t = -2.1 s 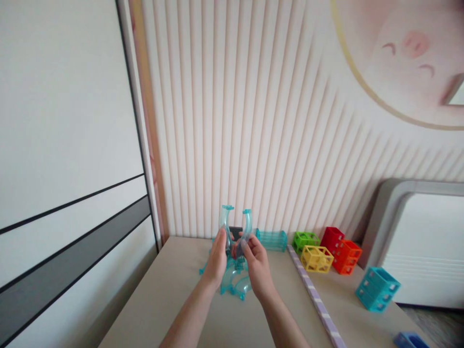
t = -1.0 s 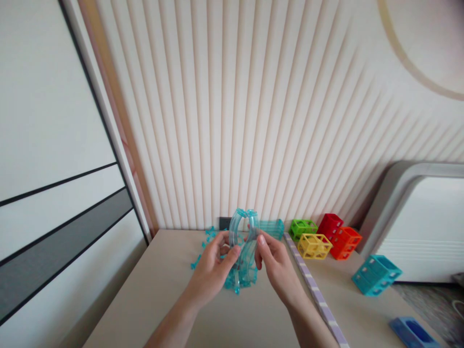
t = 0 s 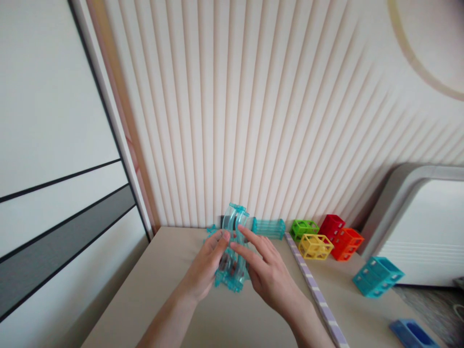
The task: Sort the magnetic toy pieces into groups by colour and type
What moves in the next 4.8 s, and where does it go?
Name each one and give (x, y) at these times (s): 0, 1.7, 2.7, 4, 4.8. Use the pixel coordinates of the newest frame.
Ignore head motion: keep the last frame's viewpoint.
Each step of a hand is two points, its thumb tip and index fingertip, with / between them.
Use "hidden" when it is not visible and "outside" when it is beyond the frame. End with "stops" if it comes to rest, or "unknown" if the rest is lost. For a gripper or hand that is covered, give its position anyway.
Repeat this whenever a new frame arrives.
translucent teal S-shaped track piece: (229, 244) (243, 232) (275, 258) (273, 254) (272, 252)
translucent teal S-shaped track piece: (240, 246) (243, 222) (275, 252) (273, 249) (272, 247)
left hand: (231, 231)/(237, 237) (214, 229)/(217, 215) (257, 263)/(256, 238) (236, 282)/(235, 258) (238, 301)/(238, 267)
right hand: (254, 255)/(230, 244) (275, 230)/(273, 215) (277, 263)/(270, 257) (267, 261)/(270, 252) (275, 258)/(267, 251)

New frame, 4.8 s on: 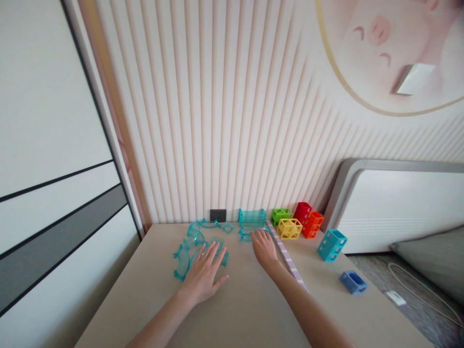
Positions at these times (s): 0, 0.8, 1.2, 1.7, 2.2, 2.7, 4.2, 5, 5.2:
translucent teal curved track piece: (223, 257) (223, 257) (215, 267) (209, 274) (216, 273) (234, 246) (242, 243) (238, 253) (231, 258)
translucent teal curved track piece: (206, 245) (206, 245) (200, 254) (194, 273) (204, 264) (196, 268) stops
translucent teal curved track piece: (182, 263) (182, 263) (182, 263) (178, 253) (178, 258) (182, 251) (238, 271) (229, 265) (231, 265)
left hand: (226, 275)/(226, 249) (213, 274)/(215, 255) (215, 275)/(215, 261) (185, 258)/(186, 250) (205, 268)/(210, 261) (197, 260)/(201, 253) (238, 273)/(238, 264) (227, 270)/(224, 249) (225, 273)/(222, 250)
right hand: (257, 240)/(251, 236) (220, 267)/(216, 254) (225, 273)/(219, 264) (227, 276)/(215, 268) (232, 276)/(217, 266) (240, 253)/(235, 245) (249, 250)/(247, 240) (247, 259)/(242, 250) (241, 262)/(235, 254)

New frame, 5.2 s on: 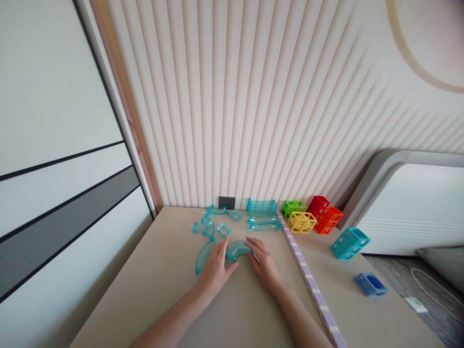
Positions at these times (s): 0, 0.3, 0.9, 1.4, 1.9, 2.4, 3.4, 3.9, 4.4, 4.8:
translucent teal curved track piece: (202, 255) (202, 255) (202, 255) (202, 255) (202, 255) (202, 255) (203, 255) (197, 265) (179, 276) (200, 264)
left hand: (232, 259)/(229, 237) (230, 257)/(230, 246) (228, 258)/(231, 247) (227, 257)/(228, 244) (229, 257)/(228, 244) (229, 259)/(229, 241) (205, 267)/(205, 264) (190, 275)/(197, 272) (179, 285)/(185, 281) (192, 276)/(195, 278)
right hand: (249, 251)/(242, 243) (248, 252)/(246, 236) (250, 253)/(248, 242) (251, 258)/(250, 250) (252, 264)/(252, 255) (254, 262)/(253, 248) (252, 263)/(254, 244) (213, 260)/(206, 250) (189, 261)/(188, 251) (219, 270)/(213, 257)

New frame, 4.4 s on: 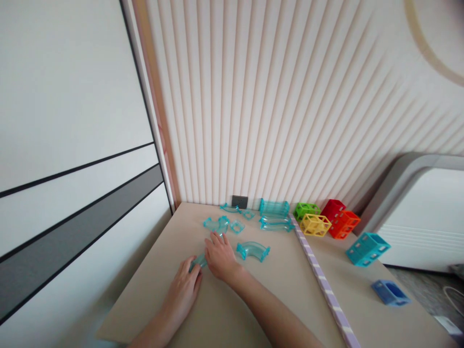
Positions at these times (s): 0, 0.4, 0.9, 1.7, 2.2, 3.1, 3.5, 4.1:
translucent teal curved track piece: (254, 248) (254, 248) (254, 248) (254, 248) (254, 249) (277, 238) stops
translucent teal curved track piece: (201, 259) (219, 249) (254, 240) (254, 243) (254, 245) (277, 234) stops
translucent teal curved track piece: (254, 253) (254, 253) (254, 253) (255, 251) (254, 252) (277, 242) stops
left hand: (196, 271)/(202, 269) (210, 262)/(212, 264) (247, 246)/(244, 234) (244, 251)/(241, 236) (241, 256)/(238, 234) (264, 244)/(261, 225) (267, 243)/(264, 225) (247, 242)/(250, 232)
right hand: (206, 251)/(205, 242) (234, 260)/(228, 248) (267, 251)/(266, 243) (265, 255)/(270, 241) (264, 260)/(271, 241) unknown

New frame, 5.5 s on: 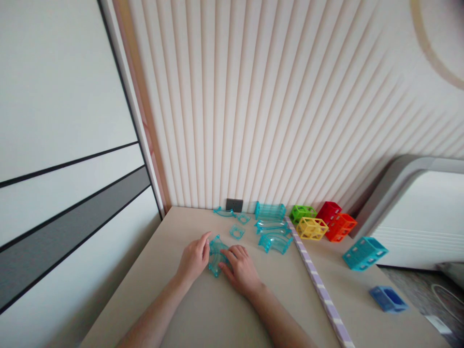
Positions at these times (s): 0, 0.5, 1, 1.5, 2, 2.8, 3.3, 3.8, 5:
translucent teal curved track piece: (216, 247) (225, 253) stops
translucent teal curved track piece: (216, 263) (220, 266) (227, 255) stops
left hand: (207, 241)/(212, 233) (215, 252)/(224, 242) (217, 256)/(224, 236) (216, 253)/(223, 238) (217, 258)/(222, 248) (216, 253)/(221, 245) (215, 255)/(220, 244) (214, 256)/(219, 240) (218, 257)/(215, 232)
right hand: (220, 264)/(219, 253) (213, 291)/(216, 266) (244, 265)/(232, 255) (238, 259)/(237, 246) (236, 264)/(234, 251) (234, 263)/(234, 249) (235, 263)/(237, 245) (234, 258)/(238, 244) (225, 209)/(222, 207)

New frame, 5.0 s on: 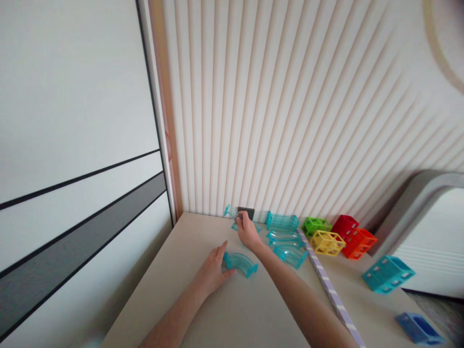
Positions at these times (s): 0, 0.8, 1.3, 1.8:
translucent teal curved track piece: (233, 214) (240, 250) (242, 254) (241, 255)
left hand: (230, 267)/(227, 241) (228, 255)/(226, 241) (231, 261)/(230, 247) (230, 262)/(230, 249)
right hand: (238, 218)/(234, 216) (249, 260)/(251, 244) (250, 267)/(254, 255) (249, 270)/(254, 255)

